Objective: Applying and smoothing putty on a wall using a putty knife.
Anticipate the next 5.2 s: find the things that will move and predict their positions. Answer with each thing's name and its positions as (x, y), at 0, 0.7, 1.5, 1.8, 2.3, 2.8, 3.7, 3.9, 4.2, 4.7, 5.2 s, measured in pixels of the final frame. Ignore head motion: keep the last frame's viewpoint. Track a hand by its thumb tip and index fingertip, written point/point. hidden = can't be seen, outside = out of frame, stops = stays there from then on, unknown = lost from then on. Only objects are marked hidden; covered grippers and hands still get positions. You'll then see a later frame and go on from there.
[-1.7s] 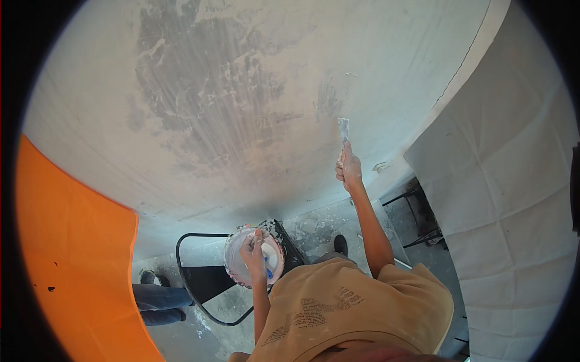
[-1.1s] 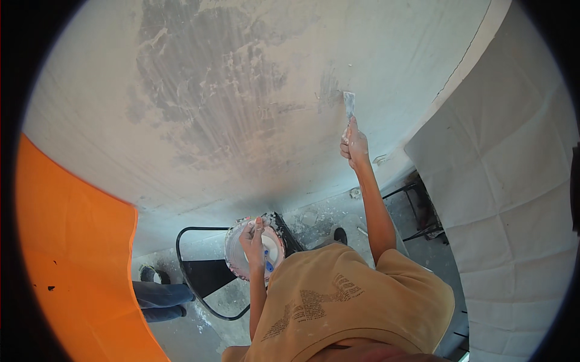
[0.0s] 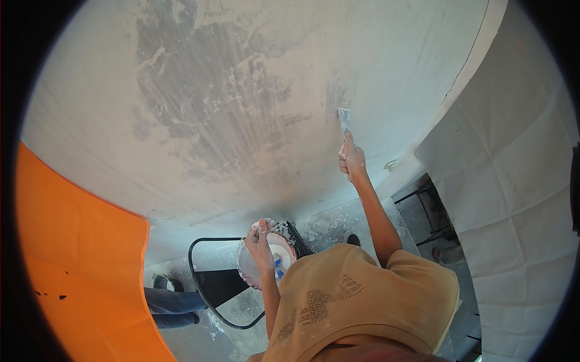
metal putty knife: (345, 127) (351, 120) (363, 113) (361, 109) (361, 95) (355, 118) (360, 88) (353, 111) (348, 122) (351, 89) (345, 119)
left hand: (262, 222)/(268, 222) (263, 215)/(269, 216) (255, 227)/(261, 226) (256, 227)/(263, 227) (250, 223)/(258, 224) (250, 223)/(258, 223) (302, 208)/(309, 210) (299, 208)/(306, 210) (300, 206)/(307, 209) (299, 207)/(305, 209) (295, 202)/(301, 206)
right hand: (352, 126)/(350, 146) (355, 126)/(356, 146) (363, 116)/(360, 136) (364, 114)/(361, 136) (362, 110)/(358, 129) (361, 114)/(356, 136) (362, 99)/(357, 122) (356, 112)/(352, 133) (351, 121)/(350, 142) (353, 104)/(350, 125) (346, 117)/(346, 139)

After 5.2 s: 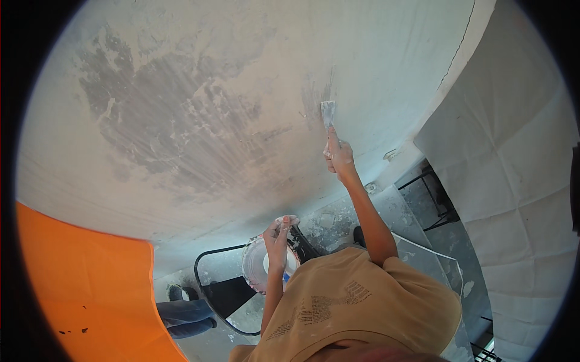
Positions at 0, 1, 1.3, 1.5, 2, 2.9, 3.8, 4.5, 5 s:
metal putty knife: (329, 121) (333, 101) (334, 100) (332, 118) (335, 109) (330, 102) (334, 99) (334, 117) (329, 122)
left hand: (286, 217)/(293, 218) (280, 214)/(293, 214) (278, 208)/(291, 209) (285, 205)/(298, 206) (304, 197)/(316, 199) (354, 127)/(354, 131) (353, 127)/(355, 131) (350, 132)/(350, 134) (346, 140)/(348, 144)
right hand: (330, 119)/(333, 142) (337, 113)/(337, 138) (336, 114)/(337, 140) (339, 117)/(341, 142) (340, 119)/(343, 144) (336, 116)/(333, 137) (338, 118)/(335, 140) (336, 124)/(333, 142) (335, 131)/(330, 152)

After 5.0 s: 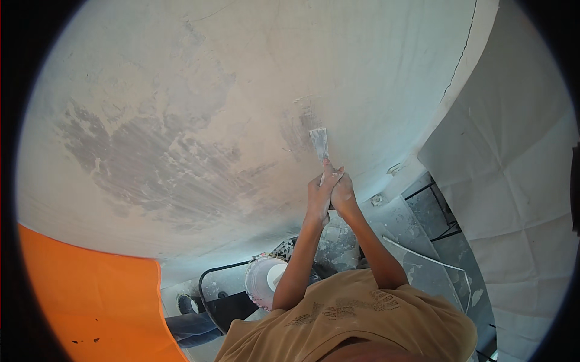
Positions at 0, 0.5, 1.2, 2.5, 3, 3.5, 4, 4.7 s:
metal putty knife: (322, 149) (322, 148) (332, 151) (336, 185) (339, 167) (328, 193) (338, 214) (348, 210)
left hand: (337, 170)/(342, 172) (336, 168)/(338, 167) (347, 173)/(348, 172) (353, 199)/(355, 198) (333, 188)/(338, 183) (315, 190)/(310, 182) (331, 202)/(328, 198) (334, 187)/(335, 197)
right hand: (327, 160)/(324, 180) (327, 157)/(324, 175) (338, 164)/(335, 183) (342, 196)/(342, 205) (347, 175)/(343, 187) (343, 199)/(331, 211) (352, 223)/(348, 235) (361, 218)/(360, 228)

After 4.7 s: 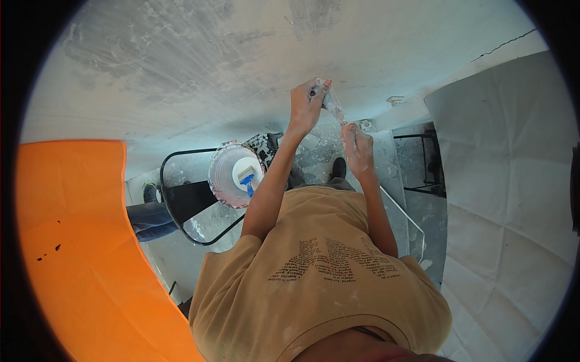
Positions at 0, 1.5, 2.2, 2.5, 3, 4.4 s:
metal putty knife: (337, 111) (348, 108) (346, 117) (344, 117) (342, 117) (316, 127)
left hand: (329, 82)/(327, 94) (306, 91)/(308, 87) (307, 103)/(313, 103) (303, 105)/(307, 100) (303, 100)/(307, 108) (300, 114)/(301, 113)
right hand: (350, 124)/(344, 136) (365, 121)/(347, 142) (365, 126)/(348, 148) (366, 126)/(348, 148) (365, 125)/(348, 148) (352, 131)/(333, 153)

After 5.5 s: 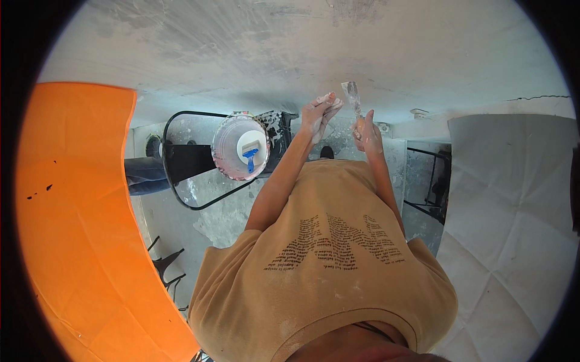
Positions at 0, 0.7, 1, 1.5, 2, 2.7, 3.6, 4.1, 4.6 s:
metal putty knife: (354, 101) (354, 105) (354, 106) (353, 113) (313, 124) (274, 136) stops
left hand: (329, 98)/(334, 96) (319, 100)/(323, 98) (322, 99)/(327, 102) (320, 105)/(327, 102) (306, 128)/(309, 128) (287, 136)/(294, 135) (321, 113)/(318, 96) (323, 117)/(317, 100) (290, 171)/(289, 167)
right hand: (372, 109)/(352, 128) (374, 111)/(354, 129) (373, 112)/(353, 131) (362, 121)/(354, 130) (325, 146)/(333, 147) (307, 134)/(304, 142) (359, 111)/(330, 100) (354, 101)/(345, 97) (311, 124)/(297, 130)

